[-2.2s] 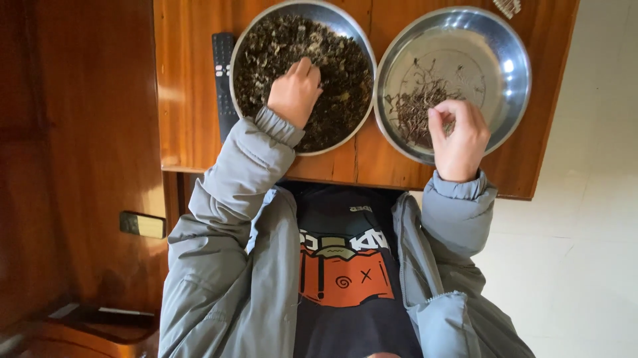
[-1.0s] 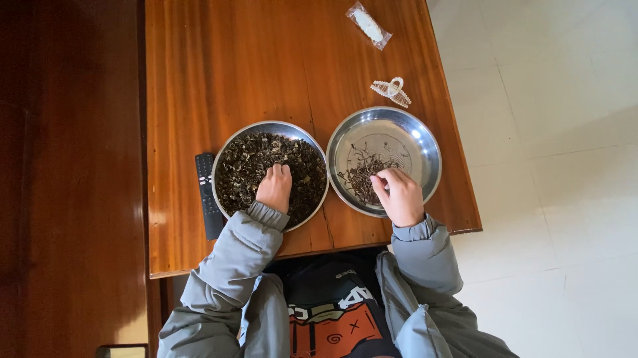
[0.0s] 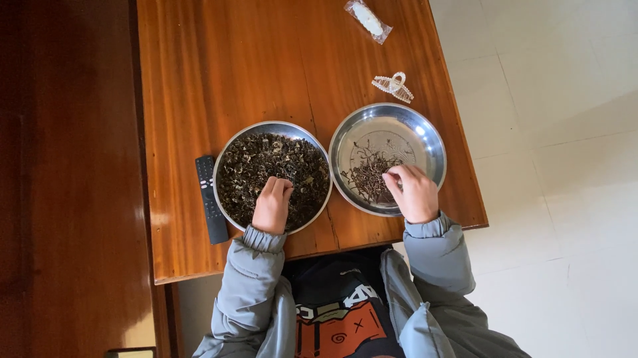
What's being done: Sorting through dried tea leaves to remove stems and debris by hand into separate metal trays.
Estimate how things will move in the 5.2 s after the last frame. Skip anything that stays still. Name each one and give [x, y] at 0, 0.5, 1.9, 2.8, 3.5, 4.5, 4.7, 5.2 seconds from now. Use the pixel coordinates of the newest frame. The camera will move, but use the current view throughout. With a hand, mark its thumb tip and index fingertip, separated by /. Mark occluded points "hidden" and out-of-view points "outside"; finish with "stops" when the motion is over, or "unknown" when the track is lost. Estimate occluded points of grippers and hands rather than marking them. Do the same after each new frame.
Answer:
small dried tea stem: [291, 188] [320, 191] [344, 182] hidden hidden hidden hidden hidden
left hand: [291, 187]/[289, 187] [318, 196]/[320, 192] [290, 189]/[287, 190] [261, 168]/[261, 164] [266, 172]/[261, 167] [260, 160]/[257, 164] [256, 158]/[252, 164] [255, 167]/[255, 170]
right hand: [386, 175]/[390, 175] [321, 192]/[323, 190] [347, 182]/[347, 184] [376, 171]/[381, 176] [369, 177]/[376, 177] [352, 180]/[358, 180] stops

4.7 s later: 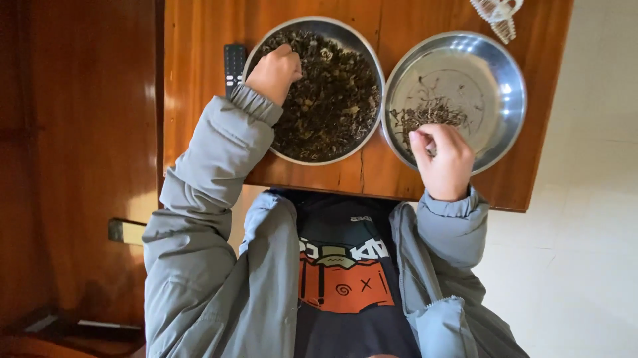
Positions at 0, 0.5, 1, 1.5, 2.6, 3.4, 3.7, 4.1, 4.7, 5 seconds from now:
small dried tea stem: hidden hidden hidden hidden [301, 63] [417, 124] [435, 122] [450, 117] hidden hidden
left hand: [298, 69]/[292, 76] [293, 79]/[292, 83] [299, 79]/[298, 82] [311, 81]/[305, 81] [307, 84]/[304, 80] [414, 130]/[403, 132] [424, 130]/[416, 128] [425, 126]/[441, 108] [321, 135]/[311, 93] [340, 142]/[325, 95]
right hand: [415, 130]/[421, 133] [415, 128]/[419, 133] [416, 132]/[421, 137] [417, 131]/[421, 136] [390, 134]/[393, 134] [425, 128]/[424, 127] [448, 127]/[448, 122] [455, 124]/[456, 119] [431, 121]/[433, 120] [429, 123]/[431, 121]

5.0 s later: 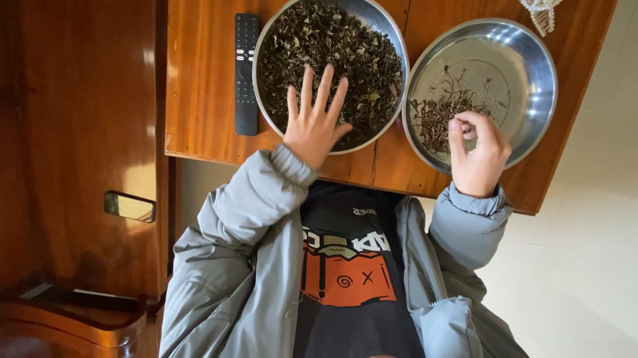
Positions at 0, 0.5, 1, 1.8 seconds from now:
left hand: [355, 130]/[345, 78] [355, 131]/[356, 93] [285, 76]/[279, 65] [305, 83]/[293, 73]

